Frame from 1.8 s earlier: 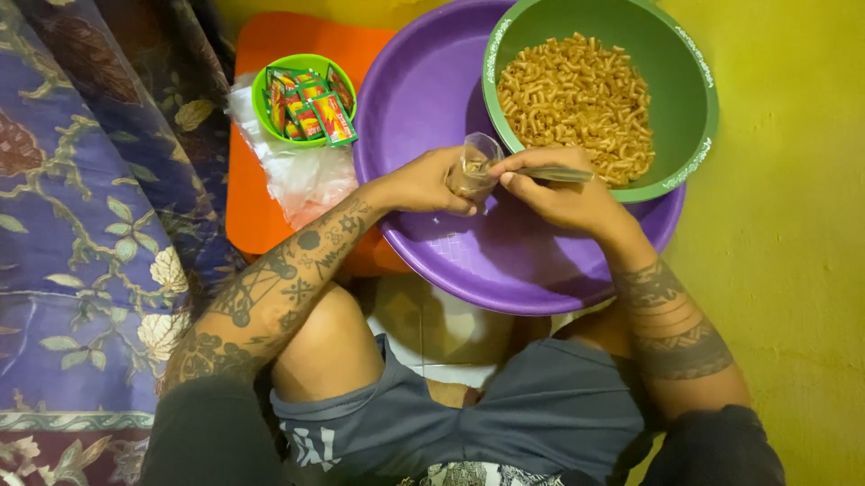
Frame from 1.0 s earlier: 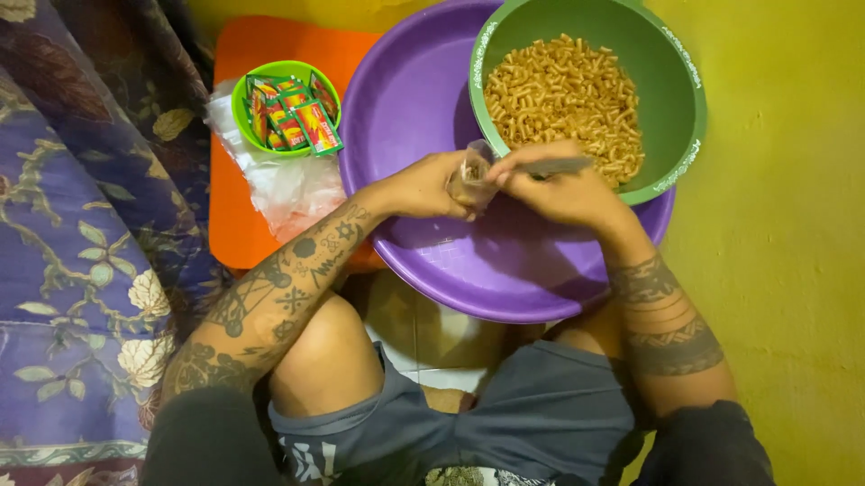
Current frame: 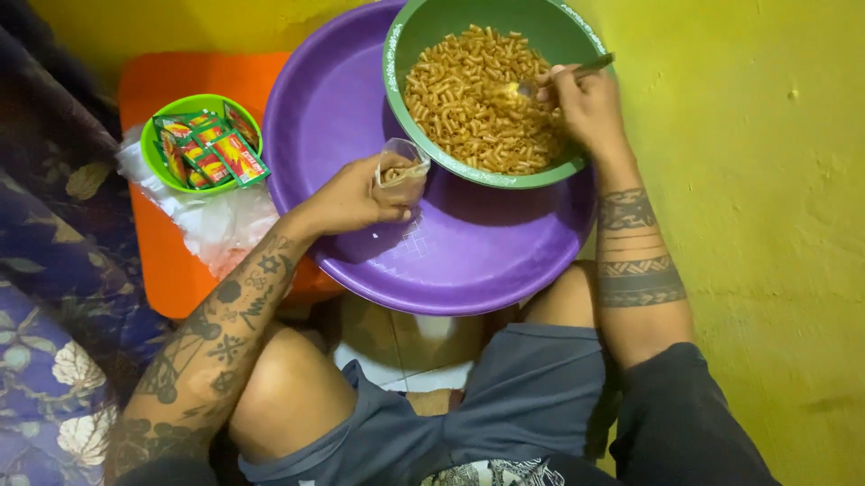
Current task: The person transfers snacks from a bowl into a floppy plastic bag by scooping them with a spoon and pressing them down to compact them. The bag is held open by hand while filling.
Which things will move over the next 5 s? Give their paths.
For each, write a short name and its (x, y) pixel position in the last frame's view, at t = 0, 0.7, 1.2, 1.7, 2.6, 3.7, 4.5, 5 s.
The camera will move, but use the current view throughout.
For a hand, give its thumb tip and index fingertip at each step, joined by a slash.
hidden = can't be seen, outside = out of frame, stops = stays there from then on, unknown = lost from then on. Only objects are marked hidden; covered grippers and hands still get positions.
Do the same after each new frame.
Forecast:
metal spoon: (551, 80) (502, 96) (464, 133) (452, 130) (460, 130) (441, 173) (436, 182) (434, 182)
left hand: (399, 221)/(410, 171) (407, 226)/(413, 178) (411, 229)/(414, 180) (416, 233)/(420, 182) (408, 221)/(409, 176) (417, 236)/(422, 186) (414, 230)/(418, 174) (414, 232)/(420, 176)
right hand: (558, 68)/(542, 84) (501, 82)/(482, 100) (454, 140)/(440, 135) (451, 126)/(435, 121) (442, 130)/(428, 132) (417, 178)/(408, 175) (411, 186)/(403, 185) (413, 188)/(403, 184)

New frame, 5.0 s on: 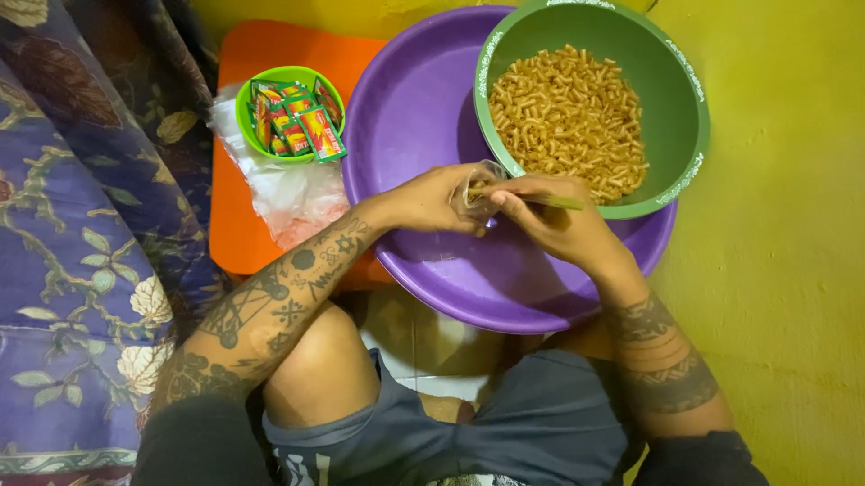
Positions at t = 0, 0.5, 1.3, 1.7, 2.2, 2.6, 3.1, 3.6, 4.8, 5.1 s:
small clear plastic bag of snacks: (478, 192) (483, 196) (500, 197) (502, 190) (498, 189) (488, 188) (480, 193) (485, 189) (478, 192) (490, 210)
metal spoon: (520, 196) (534, 197) (560, 175) (562, 173) (575, 163) (530, 187) (531, 187) (552, 184) (526, 196) (553, 167)
left hand: (481, 240)/(498, 187) (497, 223)/(504, 189) (506, 175)/(522, 179) (480, 172)/(491, 159) (481, 166)/(489, 163) (475, 164)/(483, 161) (462, 165)/(474, 144) (461, 161)/(475, 140) (484, 252)/(499, 202) (481, 259)/(507, 204)
right hand: (499, 198)/(489, 192) (511, 190)/(494, 182) (518, 179)/(518, 168) (521, 169)/(521, 160) (527, 174)/(537, 140) (511, 213)/(510, 194) (513, 214)/(514, 200) (508, 199)/(518, 198) (493, 219)/(505, 212) (502, 198)/(530, 180)

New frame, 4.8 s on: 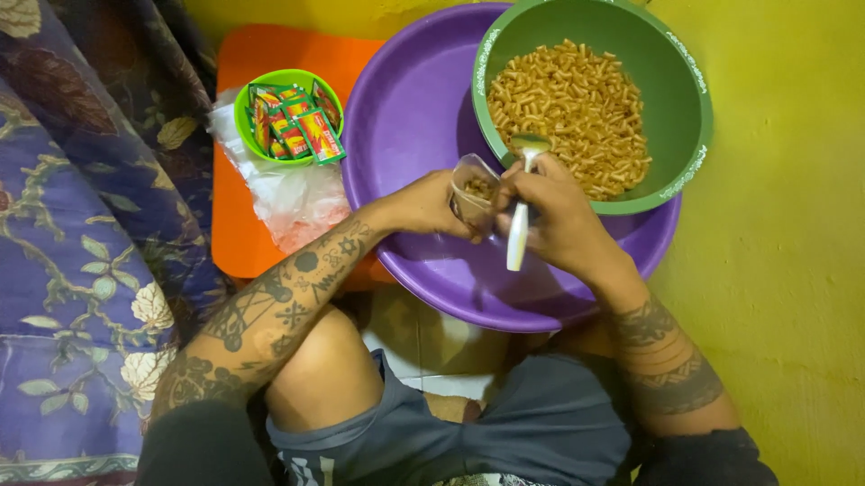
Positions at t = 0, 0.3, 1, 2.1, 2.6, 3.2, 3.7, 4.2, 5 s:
small clear plastic bag of snacks: (474, 190) (487, 208) (489, 195) (402, 86) (460, 140) (490, 181) stops
metal spoon: (523, 193) (549, 163) (594, 138) (635, 129) (678, 117) (568, 152) (557, 172) stops
left hand: (482, 250)/(496, 200) (479, 258)/(505, 201) (480, 248)/(492, 196) (430, 125)/(417, 97) (473, 200)/(465, 151) (488, 242)/(497, 194) (499, 237)/(501, 184) (493, 235)/(496, 181) (491, 235)/(494, 181)
right hand: (490, 217)/(501, 210) (498, 196)/(526, 177) (590, 118)/(565, 120) (631, 118)/(620, 139) (692, 102)/(663, 114) (557, 139)/(543, 137) (535, 171)/(528, 166) (536, 175)/(525, 171) (536, 176)/(521, 171)

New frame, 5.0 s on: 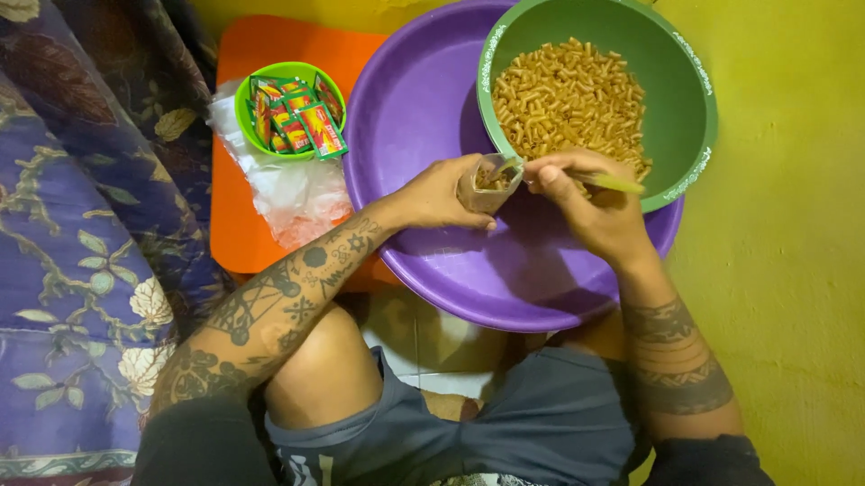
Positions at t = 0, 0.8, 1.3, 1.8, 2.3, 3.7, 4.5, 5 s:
metal spoon: (557, 173) (536, 186) (547, 179) (554, 175) (555, 175) (539, 188) (546, 179) (542, 186)
right hand: (540, 172)/(525, 167) (512, 190)/(503, 187) (526, 179)/(514, 178) (537, 175)/(524, 172) (537, 175)/(524, 170) (517, 188)/(506, 184) (529, 173)/(511, 174) (521, 185)/(508, 183)

